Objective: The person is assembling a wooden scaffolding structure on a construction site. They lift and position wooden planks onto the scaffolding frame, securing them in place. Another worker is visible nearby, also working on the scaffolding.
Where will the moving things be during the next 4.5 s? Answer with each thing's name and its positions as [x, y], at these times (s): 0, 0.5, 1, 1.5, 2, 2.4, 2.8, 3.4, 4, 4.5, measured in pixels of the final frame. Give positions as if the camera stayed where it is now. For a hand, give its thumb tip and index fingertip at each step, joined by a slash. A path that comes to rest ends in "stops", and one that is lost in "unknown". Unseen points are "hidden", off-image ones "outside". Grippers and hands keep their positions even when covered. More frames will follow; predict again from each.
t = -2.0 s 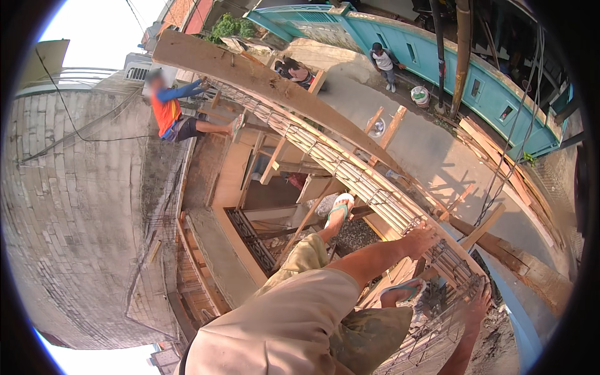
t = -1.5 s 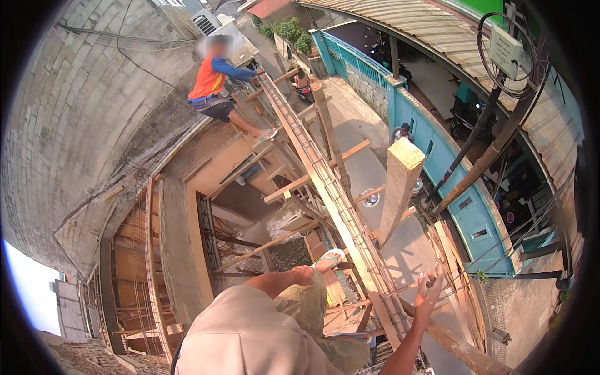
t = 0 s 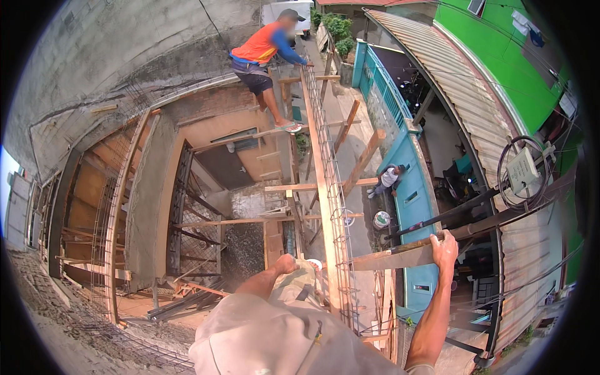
left hand: [299, 269]/[292, 266] [310, 279]/[309, 273] [296, 307]/[293, 309] [295, 301]/[289, 300] [297, 276]/[292, 274] [318, 259]/[316, 259] [320, 263]/[316, 260] [316, 256]/[313, 252] [308, 258]/[309, 257] [310, 260]/[317, 255]
right hand: [433, 236]/[440, 234] [440, 231]/[444, 229] [445, 226]/[450, 226] [446, 228]/[449, 228] [437, 236]/[441, 236] [435, 240]/[442, 238] stops

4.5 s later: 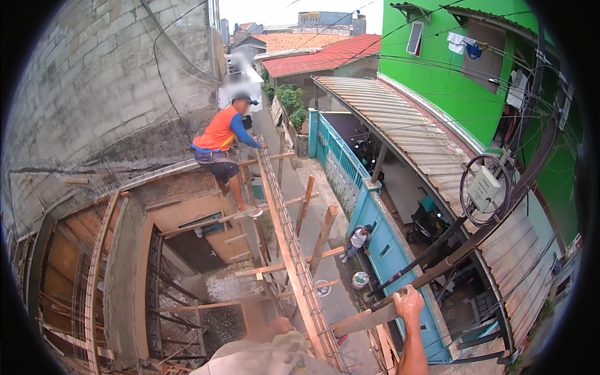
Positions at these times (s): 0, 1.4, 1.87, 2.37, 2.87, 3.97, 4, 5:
left hand: [289, 335]/[294, 330] [274, 343]/[281, 342] [280, 342]/[291, 338] [275, 344]/[284, 340] [278, 346]/[289, 341] [280, 350]/[290, 342] [280, 350]/[290, 343] [286, 349]/[289, 344]

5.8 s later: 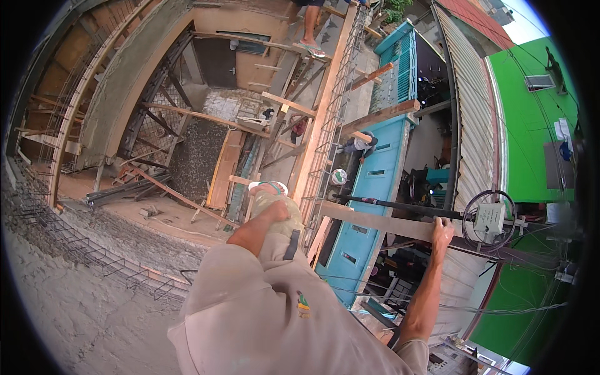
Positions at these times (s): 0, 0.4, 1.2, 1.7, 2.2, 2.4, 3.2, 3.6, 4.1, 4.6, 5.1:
left hand: [289, 221]/[285, 213] [284, 226]/[283, 223] [245, 198]/[242, 195] [448, 193]/[446, 183] [447, 212]/[444, 199] [446, 211]/[441, 198] [447, 226]/[441, 211] [437, 234]/[434, 225] [434, 233]/[431, 227] [428, 240]/[433, 232] [431, 240]/[437, 230]
right hand: [439, 218]/[439, 219] [445, 220]/[445, 220] [430, 218]/[433, 218] [396, 231]/[417, 250] [236, 280]/[222, 283] [235, 264]/[225, 278] [254, 288]/[250, 288] [274, 268]/[270, 268] [457, 232]/[450, 225] [453, 213]/[447, 215] [453, 215]/[447, 217]

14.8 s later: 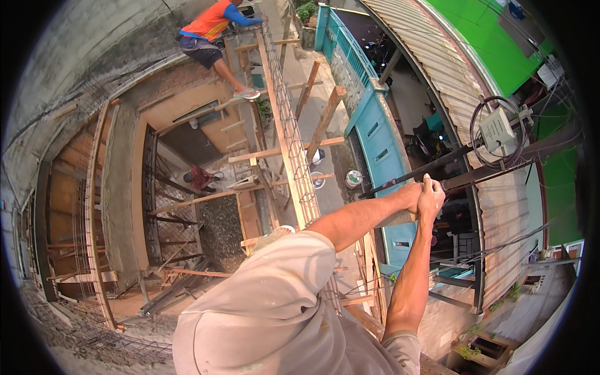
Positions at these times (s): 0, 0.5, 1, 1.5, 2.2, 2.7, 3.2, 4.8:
long steel rebar cage: [298, 164] [298, 164] [298, 164] [298, 164] [301, 245] [303, 240] [301, 235] [294, 239]
left hand: [425, 213]/[429, 197] [421, 213]/[426, 197] [409, 189]/[409, 191] [418, 161]/[416, 146] [320, 296]/[336, 292] [323, 294]/[337, 289] [320, 278]/[332, 277] [322, 284]/[332, 283]
right hand: [428, 176]/[426, 181] [428, 176]/[426, 181] [383, 242]/[393, 240] [310, 323]/[305, 324] [320, 338]/[322, 349] [318, 337]/[322, 346] [318, 336]/[322, 345] [328, 338]/[325, 349]

